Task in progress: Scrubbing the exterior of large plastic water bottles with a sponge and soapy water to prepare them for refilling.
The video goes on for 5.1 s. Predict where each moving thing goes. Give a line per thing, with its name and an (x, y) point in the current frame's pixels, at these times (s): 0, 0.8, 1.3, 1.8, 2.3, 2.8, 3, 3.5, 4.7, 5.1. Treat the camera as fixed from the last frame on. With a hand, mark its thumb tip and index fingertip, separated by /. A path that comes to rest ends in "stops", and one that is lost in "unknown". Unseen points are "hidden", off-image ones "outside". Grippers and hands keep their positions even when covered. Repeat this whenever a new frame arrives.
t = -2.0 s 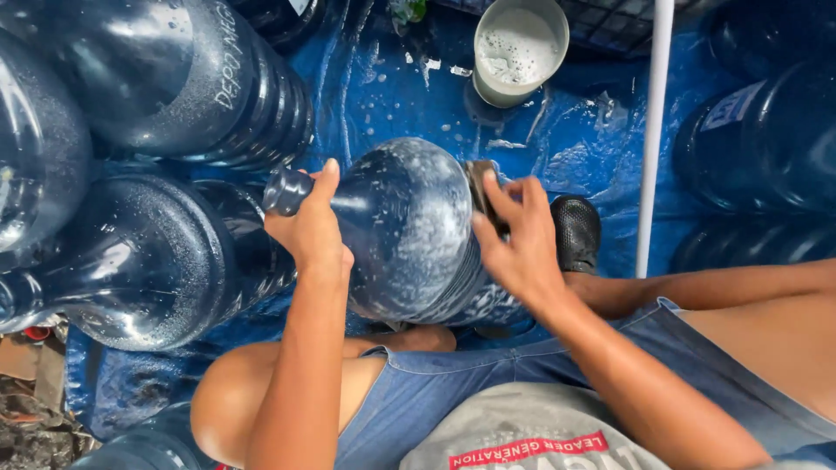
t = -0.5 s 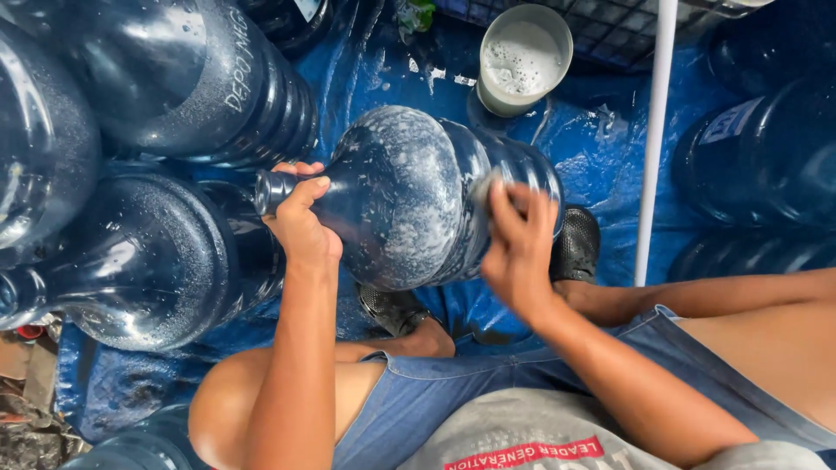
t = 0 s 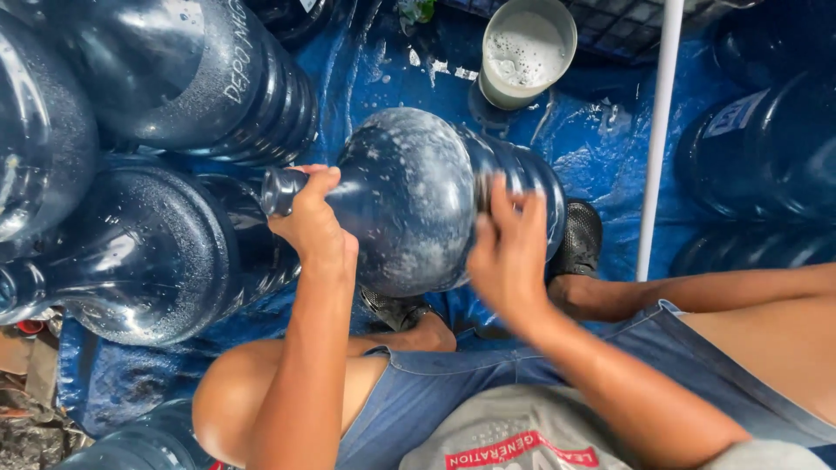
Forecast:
large blue water bottle with red label: (425, 202) (421, 203) (426, 207) (414, 207) (424, 188) (439, 207) (439, 194) (414, 190) (402, 168) (408, 173)
small dark scrubbing brush: (489, 196) (471, 125) (495, 151) (484, 229) (507, 228) (497, 135) (520, 232) (506, 181) (490, 171) (448, 91)
left hand: (341, 170)/(309, 179) (349, 181)/(315, 181) (360, 185)/(327, 184) (327, 183)/(293, 179) (364, 192)/(320, 175) (388, 210)/(357, 185) (385, 199)/(344, 182) (336, 191)/(292, 177) (300, 173)/(268, 177) (331, 175)/(289, 174)
right hand: (482, 218)/(491, 180) (486, 143)/(467, 122) (500, 177)/(490, 151) (495, 240)/(486, 215) (521, 248)/(510, 212) (508, 159)/(492, 135) (522, 240)/(528, 202) (502, 206)/(496, 174) (479, 196)/(483, 180) (469, 91)/(462, 82)

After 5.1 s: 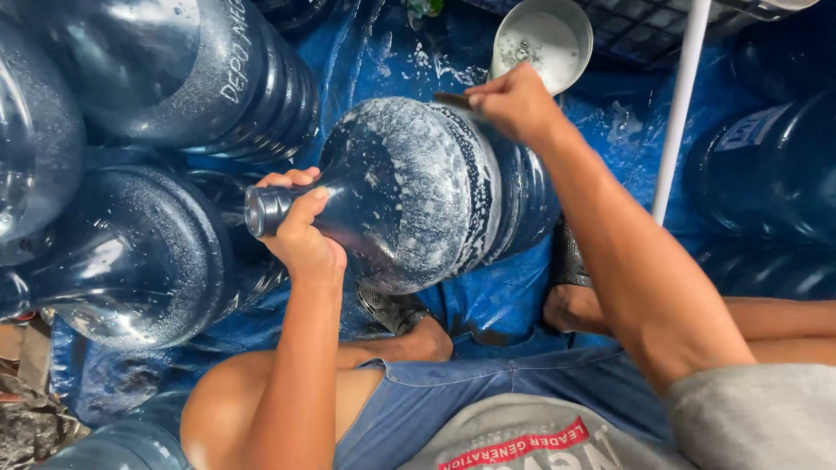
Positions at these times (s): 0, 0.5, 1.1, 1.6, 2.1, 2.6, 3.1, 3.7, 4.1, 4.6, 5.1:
large blue water bottle with red label: (411, 193) (413, 196) (396, 199) (400, 187) (408, 186) (425, 189) (396, 187) (406, 190) (412, 193) (392, 204) (402, 198)
small dark scrubbing brush: (457, 103) (515, 153) (498, 156) (496, 185) (496, 207) (528, 221) (505, 143) (486, 257) (573, 40) (505, 84) (509, 126)
left hand: (330, 192)/(285, 191) (314, 196)/(276, 191) (285, 169)/(259, 185) (269, 156)/(254, 196) (274, 177)/(268, 178) (336, 184)/(307, 177) (280, 171)/(261, 172) (277, 177)/(258, 179) (313, 221)/(275, 168) (267, 205)/(247, 201) (306, 209)/(265, 207)
right hand: (480, 104)/(473, 94) (525, 183)/(515, 158) (520, 188)/(503, 161) (508, 216)/(492, 192) (491, 237)/(486, 204) (516, 242)/(530, 209) (500, 178)/(496, 144) (501, 266)/(485, 239) (584, 77)/(580, 41) (529, 95)/(527, 75) (518, 156)/(508, 132)

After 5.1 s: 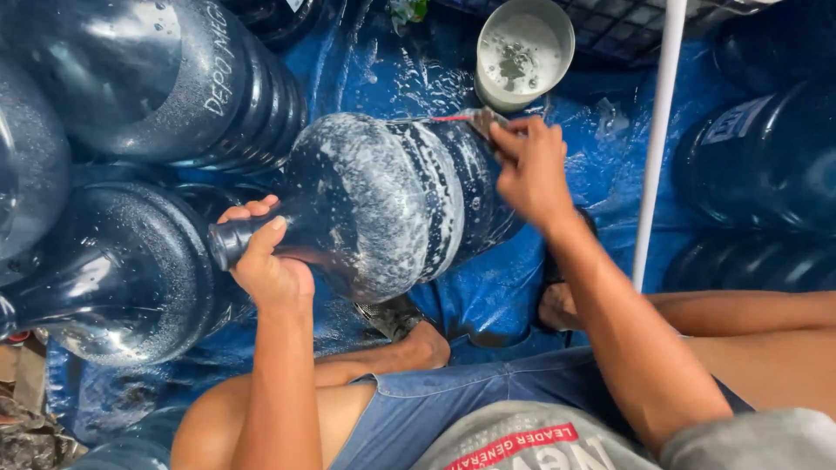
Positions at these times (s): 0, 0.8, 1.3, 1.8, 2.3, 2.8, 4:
large blue water bottle with red label: (385, 205) (388, 247) (396, 223) (403, 228) (498, 206) (484, 212) (521, 235)
small dark scrubbing brush: (491, 128) (517, 204) (535, 172) (541, 167) (558, 138) (600, 62) (473, 330)
left hand: (289, 220)/(247, 220) (275, 217)/(246, 224) (299, 221)/(263, 214) (299, 225)/(262, 214) (243, 215)/(251, 184) (283, 196)/(312, 155) (392, 220)/(402, 170)
right hand: (501, 158)/(491, 134) (513, 224)/(510, 202) (531, 197)/(529, 172) (558, 179)/(551, 158) (698, 128)/(685, 108) (639, 107)/(628, 43) (546, 344)/(470, 304)

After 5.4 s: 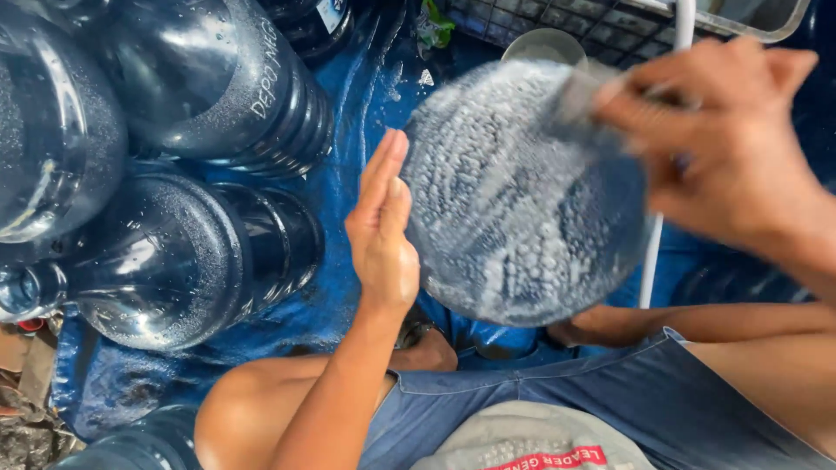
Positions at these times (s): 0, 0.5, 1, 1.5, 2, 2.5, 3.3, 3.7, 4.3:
large blue water bottle with red label: (522, 196) (498, 145) (502, 131) (510, 133) (486, 127) (497, 138) (525, 175) (518, 171) (518, 162)
small dark scrubbing brush: (601, 104) (616, 179) (539, 227) (527, 249) (569, 232) (632, 146) (647, 150) (657, 154) (598, 260)
left hand: (403, 185)/(406, 146) (397, 168)/(399, 120) (463, 175)/(429, 128) (465, 177)/(431, 130) (447, 171)/(413, 128) (456, 184)/(425, 139) (467, 211)/(458, 159) (529, 188)/(484, 116) (538, 186)/(496, 109)
right hand: (656, 171)/(586, 138) (618, 240)/(608, 195) (556, 253)/(554, 216) (541, 256)/(528, 224) (557, 247)/(569, 227) (623, 198)/(639, 149) (643, 203)/(616, 153) (649, 215)/(636, 166) (588, 272)/(605, 252)

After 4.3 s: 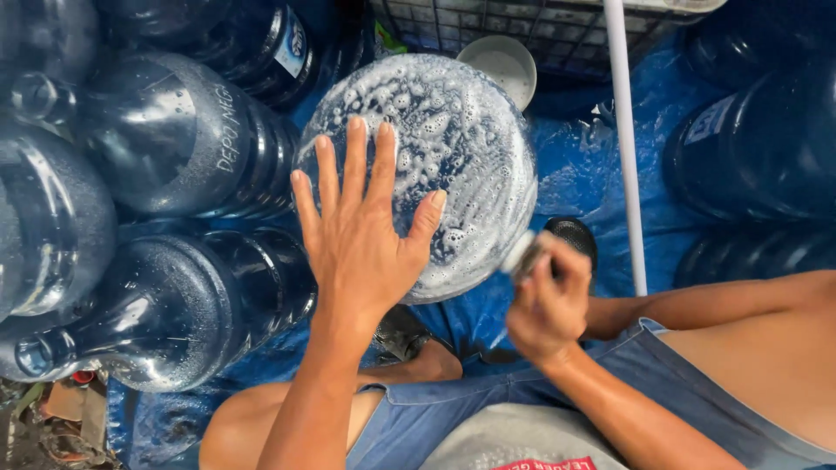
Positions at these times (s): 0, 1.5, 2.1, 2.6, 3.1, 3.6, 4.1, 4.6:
large blue water bottle with red label: (418, 178) (415, 198) (400, 185) (394, 191) (399, 194) (396, 203) (387, 193) (384, 195)
small dark scrubbing brush: (528, 256) (504, 271) (533, 234) (517, 245) (512, 154) (477, 218) (507, 259) (522, 211)
left hand: (440, 197)/(388, 130) (432, 206)/(408, 134) (431, 197)/(391, 124) (436, 204)/(391, 125) (431, 212)/(432, 146) (412, 218)/(400, 142) (409, 208)/(398, 135) (411, 208)/(404, 143)
right hand: (525, 268)/(527, 248) (538, 305)/(494, 250) (521, 255)/(517, 236) (515, 265)/(512, 240) (523, 233)/(482, 178) (519, 259)/(476, 221) (502, 270)/(519, 240) (506, 250)/(510, 234)

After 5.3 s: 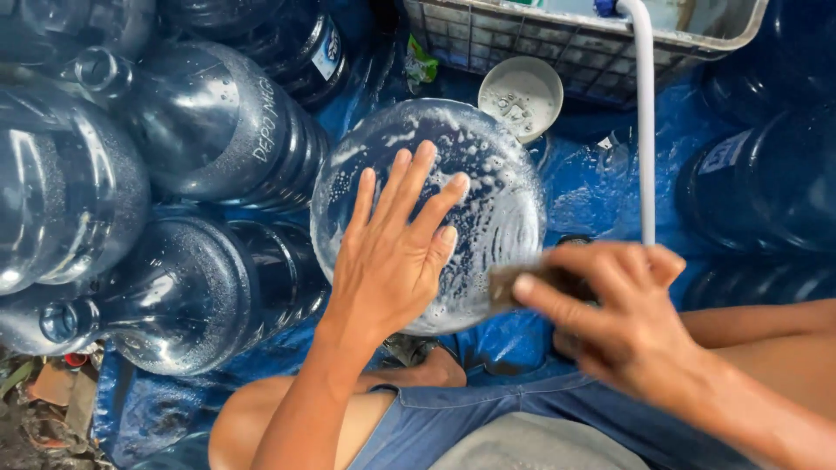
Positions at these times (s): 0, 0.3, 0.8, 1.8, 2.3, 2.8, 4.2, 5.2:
large blue water bottle with red label: (427, 215) (427, 205) (427, 197) (426, 199) (414, 195) (416, 192) (456, 229) (446, 216)
small dark scrubbing brush: (536, 287) (513, 246) (530, 272) (553, 185) (517, 233) (496, 286) (563, 220) (514, 285)
left hand: (451, 225)/(462, 172) (448, 225)/(457, 166) (459, 217)/(466, 162) (474, 218)/(472, 167) (446, 231)/(464, 181) (443, 230)/(462, 187) (456, 256)/(486, 202) (446, 230)/(453, 168)
right hand: (575, 330)/(515, 275) (551, 289)/(507, 240) (529, 287)/(537, 261) (554, 236)/(559, 194) (545, 269)/(518, 226) (542, 328)/(493, 271) (568, 279)/(537, 232) (559, 306)/(503, 273)

